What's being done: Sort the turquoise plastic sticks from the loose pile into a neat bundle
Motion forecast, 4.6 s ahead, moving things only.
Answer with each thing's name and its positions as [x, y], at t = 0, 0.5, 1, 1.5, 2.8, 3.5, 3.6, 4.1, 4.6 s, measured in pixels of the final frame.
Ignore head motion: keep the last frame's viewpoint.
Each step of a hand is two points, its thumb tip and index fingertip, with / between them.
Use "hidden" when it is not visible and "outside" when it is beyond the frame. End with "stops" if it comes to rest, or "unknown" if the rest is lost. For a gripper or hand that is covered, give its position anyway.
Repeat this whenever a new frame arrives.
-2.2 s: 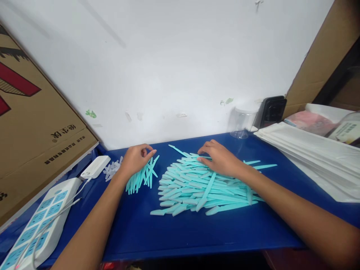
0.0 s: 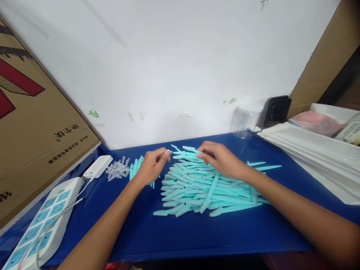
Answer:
bunch of turquoise sticks: [191, 151] [189, 155] [196, 146] [197, 147] [194, 153] [194, 147] [194, 147] [185, 158] [187, 161]
clear plastic cap: [170, 151] [174, 155] [140, 150] [121, 160] hidden hidden hidden hidden hidden
clear plastic cap: hidden hidden hidden hidden [163, 147] [153, 146] hidden hidden hidden
left hand: [169, 152]/[167, 163] [177, 158]/[172, 167] [141, 148]/[135, 155] [127, 157]/[115, 165] [159, 147]/[160, 150] [154, 146]/[152, 151] [173, 154]/[173, 156] [186, 158]/[184, 170] [186, 159]/[185, 169]
right hand: [199, 154]/[202, 159] [196, 156]/[199, 162] [203, 148]/[205, 153] [202, 149]/[204, 154] [200, 154]/[198, 158] [199, 149]/[200, 154] [197, 149]/[198, 153] [188, 165]/[193, 172] [189, 161]/[193, 160]

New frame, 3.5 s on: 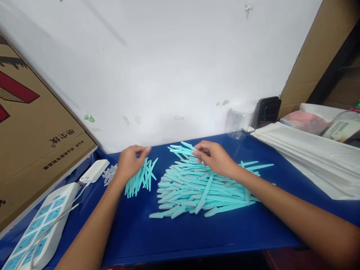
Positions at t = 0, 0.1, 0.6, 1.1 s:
bunch of turquoise sticks: [188, 149] [187, 149] [179, 160] [181, 163]
left hand: [150, 149]/[148, 154] [168, 156]/[169, 158] [180, 160]/[179, 172] [180, 161]/[180, 171]
right hand: [192, 151]/[195, 155] [191, 151]/[192, 155] [182, 166]/[187, 174] [183, 163]/[188, 162]

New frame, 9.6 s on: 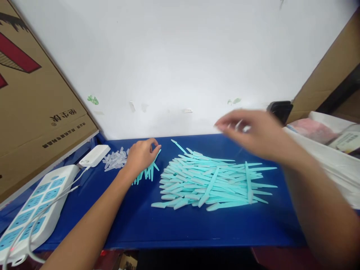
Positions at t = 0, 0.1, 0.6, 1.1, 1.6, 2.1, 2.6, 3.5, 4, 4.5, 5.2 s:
bunch of turquoise sticks: hidden hidden [203, 155] [202, 150] [195, 152] [191, 155] [191, 157] [192, 156] stops
left hand: [161, 147]/[157, 148] [167, 150]/[164, 151] [178, 159]/[177, 159] [180, 159]/[178, 155] [183, 161]/[179, 164] [184, 160]/[182, 156] [185, 162]/[183, 158] [184, 160]/[181, 160] stops

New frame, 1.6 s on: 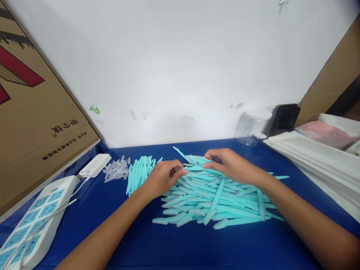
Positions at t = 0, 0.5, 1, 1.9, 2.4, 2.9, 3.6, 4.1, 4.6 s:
bunch of turquoise sticks: [199, 161] [195, 165] [194, 167] [196, 166] [197, 165] [196, 165] [197, 164] [210, 148] [206, 154]
clear plastic cap: hidden hidden hidden hidden hidden hidden hidden [149, 147] [120, 161]
left hand: [187, 171]/[182, 174] [187, 171]/[185, 165] [188, 173]/[186, 168] [187, 171]/[184, 170] [187, 170]/[185, 170] [185, 169]/[184, 170] [185, 168]/[184, 169] [150, 150]/[147, 149] [126, 161]/[117, 165]
right hand: [203, 165]/[211, 167] [200, 168]/[207, 172] [198, 166]/[200, 173] [196, 169]/[200, 172] [197, 169]/[200, 171] [197, 168]/[200, 170] [198, 168]/[200, 170] [211, 150]/[214, 153] [206, 155]/[209, 159]

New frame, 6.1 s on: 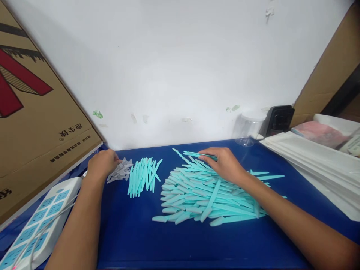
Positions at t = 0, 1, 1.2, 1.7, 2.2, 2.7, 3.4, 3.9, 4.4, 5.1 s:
bunch of turquoise sticks: [199, 155] [185, 162] [165, 155] [146, 165] hidden hidden hidden hidden hidden hidden
turquoise plastic stick: hidden hidden [196, 159] [200, 158] [205, 164] [190, 173] [147, 167] hidden hidden hidden
left hand: [122, 160]/[117, 162] [183, 159]/[181, 167] [165, 149]/[162, 159] [150, 160]/[140, 167] [162, 153]/[155, 160] [191, 174]/[186, 180] [152, 164]/[144, 170] [163, 167]/[154, 172] [161, 164]/[153, 170] [165, 162]/[158, 169]
right hand: [201, 157]/[197, 155] [190, 163]/[191, 167] [194, 158]/[194, 162] [198, 155]/[197, 159] [196, 155]/[198, 159] [193, 159]/[194, 162] [204, 159]/[202, 161] [199, 163]/[221, 171] [205, 165]/[209, 164] [199, 169]/[205, 168]

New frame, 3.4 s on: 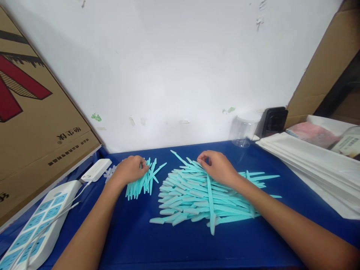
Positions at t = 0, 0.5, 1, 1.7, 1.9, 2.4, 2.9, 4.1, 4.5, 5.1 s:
bunch of turquoise sticks: hidden hidden hidden [195, 167] [197, 165] [196, 162] [192, 161] [192, 155] [193, 153] [193, 152]
capped turquoise stick: [211, 202] [211, 202] [211, 202] [211, 202] [211, 202] [211, 202] [211, 202] hidden [234, 253] hidden
left hand: [149, 167]/[142, 172] [160, 169]/[152, 174] [158, 166]/[151, 172] [163, 164]/[156, 171] [163, 164]/[156, 171] [165, 164]/[156, 171] [174, 166]/[170, 168] unknown
right hand: [200, 161]/[199, 163] [196, 164]/[217, 172] [201, 166]/[206, 166] [196, 170]/[202, 169] [198, 169]/[203, 171] [203, 163]/[205, 167] [197, 161]/[199, 165] [199, 156]/[200, 159] stops

